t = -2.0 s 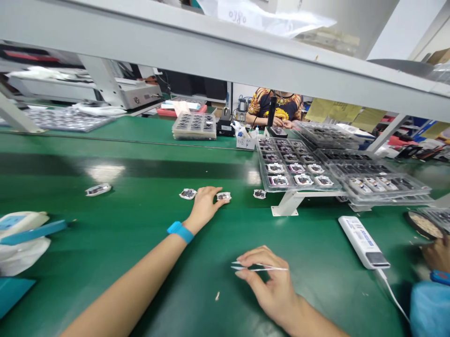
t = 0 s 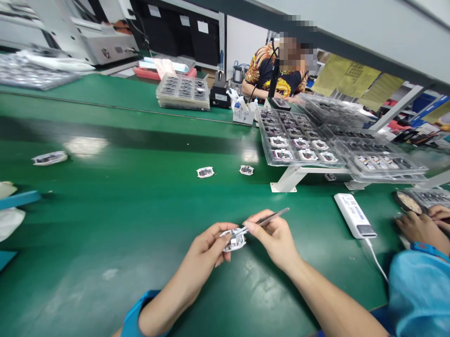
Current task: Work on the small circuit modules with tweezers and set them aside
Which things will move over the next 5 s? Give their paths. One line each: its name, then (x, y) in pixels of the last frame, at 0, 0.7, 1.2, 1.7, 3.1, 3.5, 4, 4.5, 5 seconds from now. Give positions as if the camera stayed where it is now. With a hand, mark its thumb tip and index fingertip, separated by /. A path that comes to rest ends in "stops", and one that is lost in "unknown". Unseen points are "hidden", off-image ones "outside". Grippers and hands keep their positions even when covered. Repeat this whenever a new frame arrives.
left hand: (235, 231)/(237, 230) (240, 236)/(240, 229) (242, 241)/(242, 230) (240, 240)/(242, 230) (235, 230)/(241, 230) (235, 234)/(241, 232) (239, 241)/(244, 234) (242, 241)/(248, 233) (239, 243)/(247, 237)

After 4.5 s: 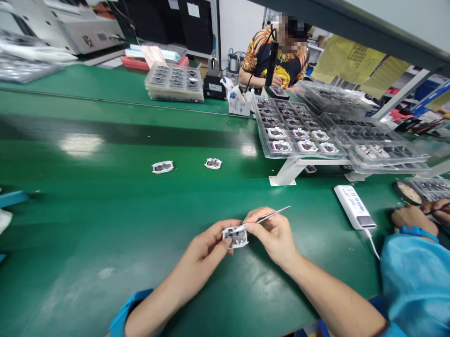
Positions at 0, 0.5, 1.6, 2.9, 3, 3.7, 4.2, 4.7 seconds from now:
metal tweezers: (265, 218) (263, 220) (262, 233) (265, 244) (265, 242) (261, 227) (262, 224) (263, 223)
small white circuit module: (235, 237) (234, 239) (227, 240) (224, 244) (223, 244) (226, 244) (225, 243) (230, 238)
left hand: (239, 237)/(246, 228) (237, 239)/(245, 233) (231, 223)/(232, 232) (234, 225)/(231, 235) (234, 225)/(231, 236) (235, 227)/(233, 238) (233, 228)/(232, 238) (233, 228)/(234, 232)
right hand: (244, 224)/(248, 225) (243, 228)/(246, 228) (241, 236)/(242, 236) (239, 244)/(237, 246) (239, 242)/(237, 246) (239, 233)/(240, 234) (241, 231)/(243, 231) (243, 227)/(244, 227)

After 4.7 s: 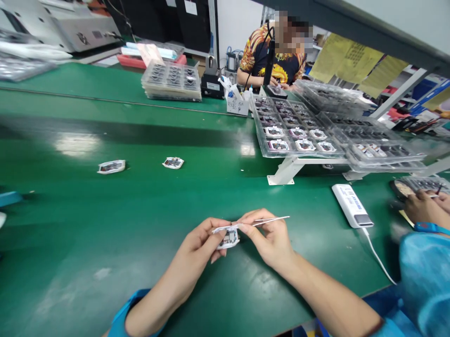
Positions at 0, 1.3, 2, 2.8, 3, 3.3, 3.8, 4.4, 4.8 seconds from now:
metal tweezers: (261, 222) (258, 225) (271, 218) (262, 223) (260, 228) (258, 242) (261, 219) (261, 218) (261, 223)
small white circuit module: (226, 237) (180, 162) stops
small white circuit module: (173, 163) hidden (218, 215) (223, 234) (224, 240) (224, 234) (225, 236) stops
left hand: (230, 227)/(232, 231) (197, 168)/(183, 147) (223, 212)/(224, 199) (230, 235)/(234, 218) (233, 238)/(238, 222) (234, 235)/(238, 221) (225, 228)/(234, 222) (227, 226)/(235, 221) (230, 229)/(237, 223)
right hand: (241, 226)/(242, 226) (241, 228)/(237, 228) (251, 219)/(251, 218) (241, 228)/(241, 227) (237, 233)/(238, 234) (233, 241)/(230, 246) (243, 225)/(244, 225) (242, 223)/(246, 222) (239, 228)/(241, 227)

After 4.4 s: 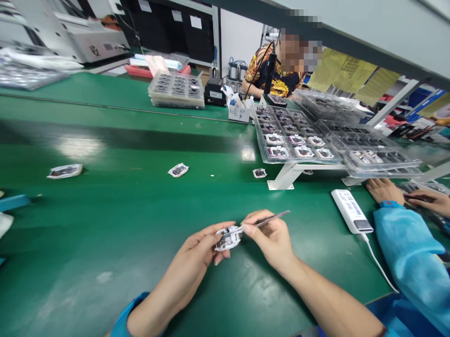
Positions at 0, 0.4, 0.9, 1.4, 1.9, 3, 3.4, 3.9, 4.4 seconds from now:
left hand: (228, 230)/(236, 225) (230, 233)/(237, 227) (236, 235)/(236, 227) (237, 241)/(237, 228) (239, 243)/(238, 228) (238, 240)/(237, 227) (236, 231)/(234, 228) (230, 229)/(235, 230) (229, 235)/(236, 231)

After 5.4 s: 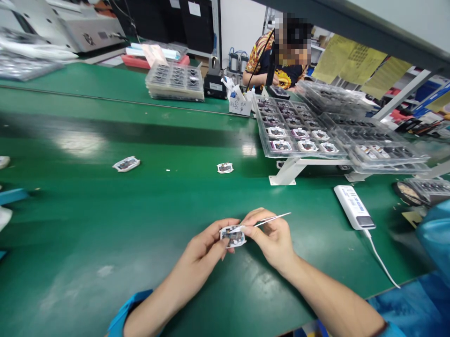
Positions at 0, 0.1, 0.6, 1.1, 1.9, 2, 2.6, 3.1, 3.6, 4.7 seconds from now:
metal tweezers: (262, 223) (262, 223) (265, 218) (262, 223) (266, 233) (265, 231) (261, 227) stops
small white circuit module: (233, 236) (233, 236) (231, 234) (227, 243) (226, 246) (226, 246) (226, 243) (226, 244) (225, 241) (225, 245)
left hand: (234, 236)/(240, 227) (235, 237)/(239, 226) (228, 227)/(235, 224) (231, 224)/(234, 232) (231, 225)/(234, 234) (232, 226)/(234, 235) (233, 226)/(233, 234) (234, 226)/(233, 236) (232, 230)/(234, 230) (235, 233)/(236, 228)
right hand: (242, 228)/(244, 228) (242, 229)/(244, 229) (245, 222)/(248, 219) (241, 228)/(245, 226) (240, 236)/(240, 238) (240, 234)/(241, 237) (238, 233)/(239, 232) (239, 233)/(239, 234) (243, 228)/(244, 230) (242, 230)/(243, 230)

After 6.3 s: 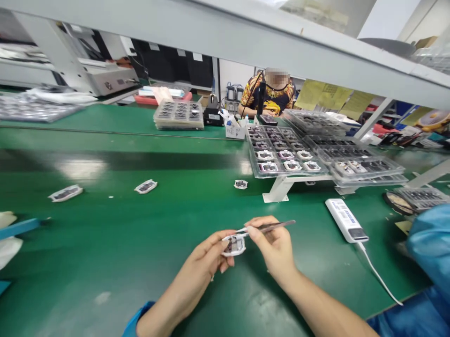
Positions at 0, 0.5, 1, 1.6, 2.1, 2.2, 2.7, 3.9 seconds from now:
metal tweezers: (266, 227) (256, 234) (254, 243) (249, 251) (255, 233) (255, 233) (256, 237) (258, 231)
small white circuit module: (233, 244) (229, 252) (220, 248) (220, 247) (221, 246) stops
left hand: (233, 239)/(236, 237) (237, 255)/(235, 248) (228, 250)/(231, 241) (228, 253)/(231, 240) (230, 246)/(230, 241) (230, 246)/(230, 242) (231, 244)/(232, 243) (232, 252)/(229, 244)
right hand: (249, 229)/(251, 228) (238, 239)/(239, 239) (233, 249)/(233, 248) (231, 255)/(230, 258) (239, 238)/(242, 236) (238, 238)/(241, 238) (237, 243)/(239, 242) (240, 236)/(245, 235)

